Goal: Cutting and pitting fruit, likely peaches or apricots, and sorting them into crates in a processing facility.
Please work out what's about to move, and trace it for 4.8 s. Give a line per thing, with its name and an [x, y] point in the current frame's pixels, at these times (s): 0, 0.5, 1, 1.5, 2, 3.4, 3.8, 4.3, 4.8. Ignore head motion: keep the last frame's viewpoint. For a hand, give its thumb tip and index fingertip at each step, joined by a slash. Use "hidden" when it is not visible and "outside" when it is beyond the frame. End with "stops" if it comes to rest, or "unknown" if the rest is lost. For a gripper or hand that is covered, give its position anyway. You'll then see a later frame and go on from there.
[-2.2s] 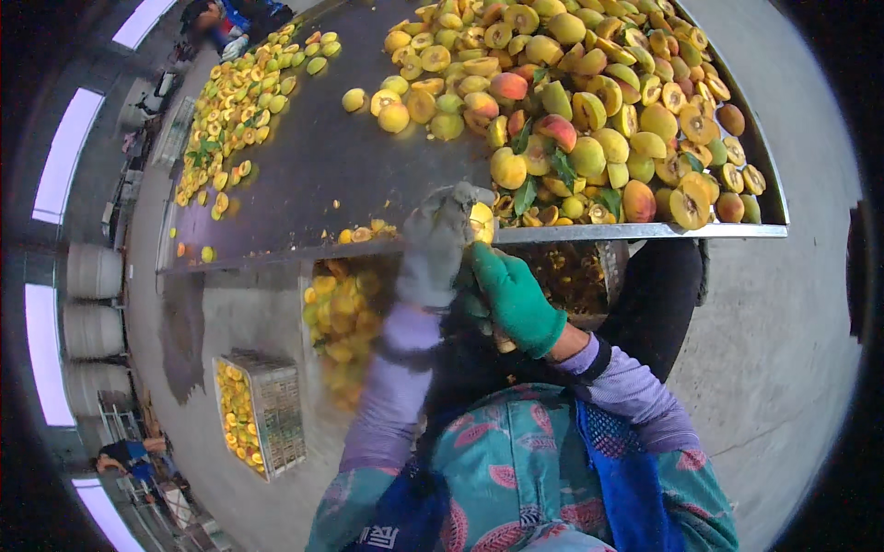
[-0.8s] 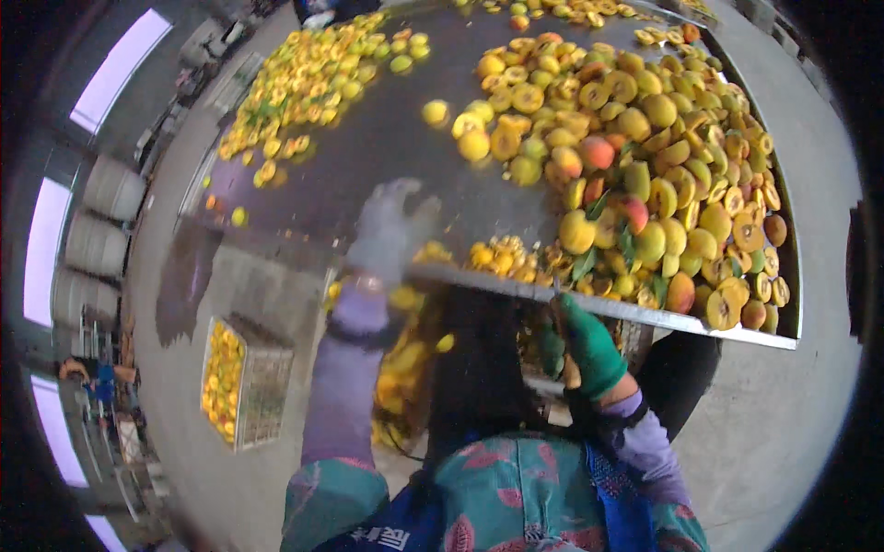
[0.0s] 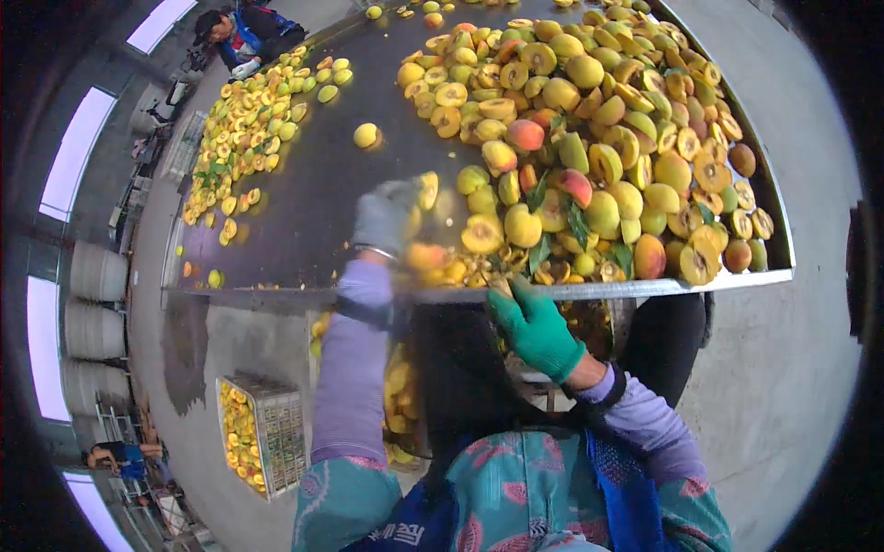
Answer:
wooden-handled pitting knife: [503, 290] [507, 297] [480, 325] [534, 386] [518, 377] [480, 309] [478, 316] [498, 365] [535, 352]
yellow peach half: [425, 190] [465, 277] [468, 298] [529, 290] [532, 298] hidden hidden hidden hidden
orange-yellow peach half: [425, 257] [432, 220] [432, 220] [432, 220] [432, 220] [461, 296] [470, 297] [486, 298] hidden
left hand: [424, 199]/[414, 182] [462, 289]/[456, 263] [431, 292]/[469, 274] [511, 300]/[514, 277] [495, 291]/[525, 289] [436, 280]/[462, 253] [443, 273]/[463, 263] [482, 285]/[488, 270] [413, 229]/[389, 212]
right hand: [493, 299]/[499, 300] [497, 315]/[501, 296] [478, 334]/[482, 328] [520, 323]/[499, 347] [520, 334]/[499, 368] [474, 323]/[495, 313] [474, 323]/[486, 318] [496, 319]/[486, 360] [527, 317]/[517, 338]

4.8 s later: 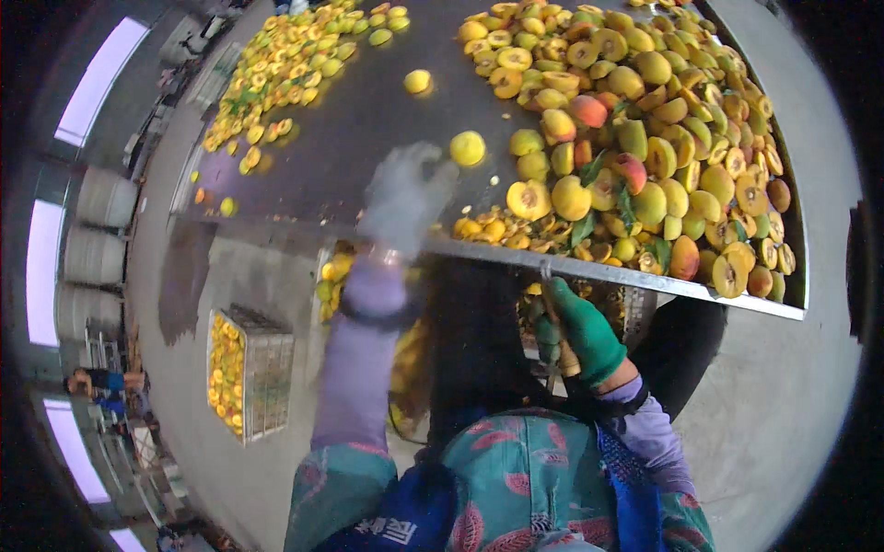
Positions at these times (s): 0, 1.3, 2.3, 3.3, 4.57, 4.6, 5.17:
wooden-handled pitting knife: [558, 324] [492, 268] [528, 316] [530, 263] [577, 315] [574, 311] [537, 243]
yellow-green peach half: [467, 148] [492, 247] [519, 247] hidden hidden hidden hidden
yellow peach half with pit: [528, 199] [528, 199] [528, 199] [525, 238] hidden hidden hidden
green peach half: [526, 142] [526, 142] [526, 142] [526, 142] [526, 142] [521, 142] [518, 227]
left hand: [450, 178]/[427, 158] [471, 221]/[497, 219] [520, 240]/[520, 216] [521, 234]/[521, 210] [495, 171]/[492, 140] [520, 152]/[520, 121] [513, 219]/[517, 197]
right hand: [556, 287]/[542, 307] [494, 276]/[498, 282] [531, 267]/[526, 305] [530, 269]/[538, 274] [585, 270]/[563, 290] [580, 267]/[557, 288] [531, 254]/[542, 253]

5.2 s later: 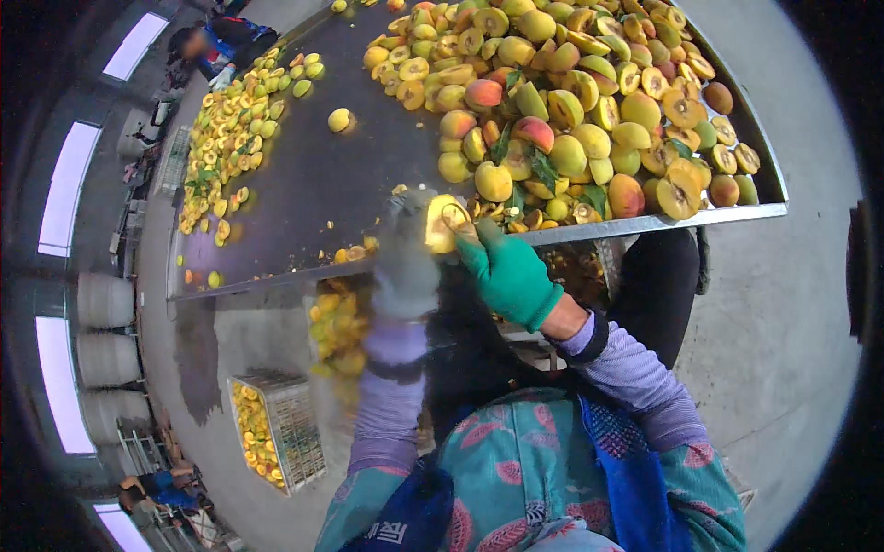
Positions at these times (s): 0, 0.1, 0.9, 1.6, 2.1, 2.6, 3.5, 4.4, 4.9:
wooden-handled pitting knife: [466, 232] [462, 241] [483, 294] [529, 282] [538, 241] [543, 226] [490, 256] [491, 250] [527, 292]
green peach half: [445, 224] [449, 231] [469, 234] hidden hidden hidden hidden hidden hidden
yellow-green peach half: [454, 167] [454, 167] [454, 167] [454, 167] [454, 167] [482, 194] [480, 228] [488, 222] [532, 214]
left hand: [438, 218]/[434, 196] [447, 221]/[444, 200] [445, 214]/[463, 208] [469, 162]/[449, 148] [495, 211]/[484, 198] [490, 174]/[502, 176] [449, 209]/[479, 197] [488, 199]/[499, 190] [521, 219]/[524, 199]
right hand: [460, 244]/[476, 239] [459, 253]/[479, 251] [484, 246]/[480, 281] [522, 242]/[509, 267] [531, 226]/[527, 218] [537, 240]/[542, 221] [485, 262]/[486, 261] [484, 245]/[479, 277] [520, 240]/[503, 264]

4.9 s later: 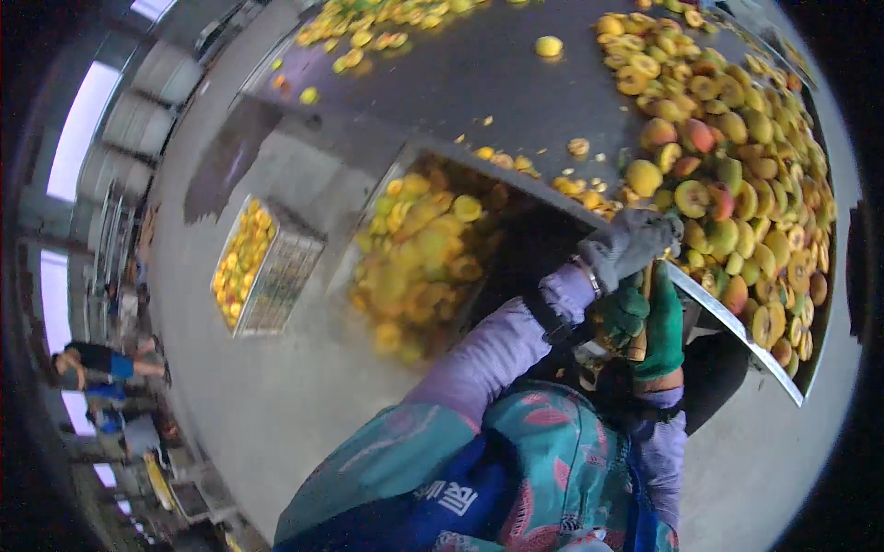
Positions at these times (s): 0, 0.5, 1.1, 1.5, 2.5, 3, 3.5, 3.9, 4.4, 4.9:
wooden-handled pitting knife: [644, 306] [631, 313] [670, 246] [628, 237] [644, 299] [634, 171] [619, 182] [619, 182] hidden hidden
yellow-green peach half: [668, 248] [550, 220] hidden hidden hidden hidden hidden hidden hidden hidden
golden peach half: [642, 178] [642, 178] [637, 172] [628, 209] [548, 223] hidden hidden hidden hidden hidden
white plastic crate of peach halves: [421, 259] [421, 259] [421, 259] [421, 259] [421, 259] [425, 260] [431, 270] [457, 286] [455, 277] [465, 263]
left hand: [659, 246]/[669, 232] [562, 211]/[573, 215] [652, 182]/[648, 169] [627, 177]/[631, 181] [540, 221]/[543, 207] [356, 319]/[354, 319] [367, 345]/[367, 345] [366, 340]/[364, 344] [367, 337]/[367, 344] [404, 342]/[408, 348]
right hand: [661, 262]/[640, 270] [648, 280]/[625, 296] [655, 254]/[654, 245] [619, 239]/[616, 244] [664, 264]/[641, 269] [634, 164]/[641, 158] [493, 266]/[491, 262] [549, 419]/[547, 419] [511, 415]/[508, 408] [355, 264]/[356, 257]

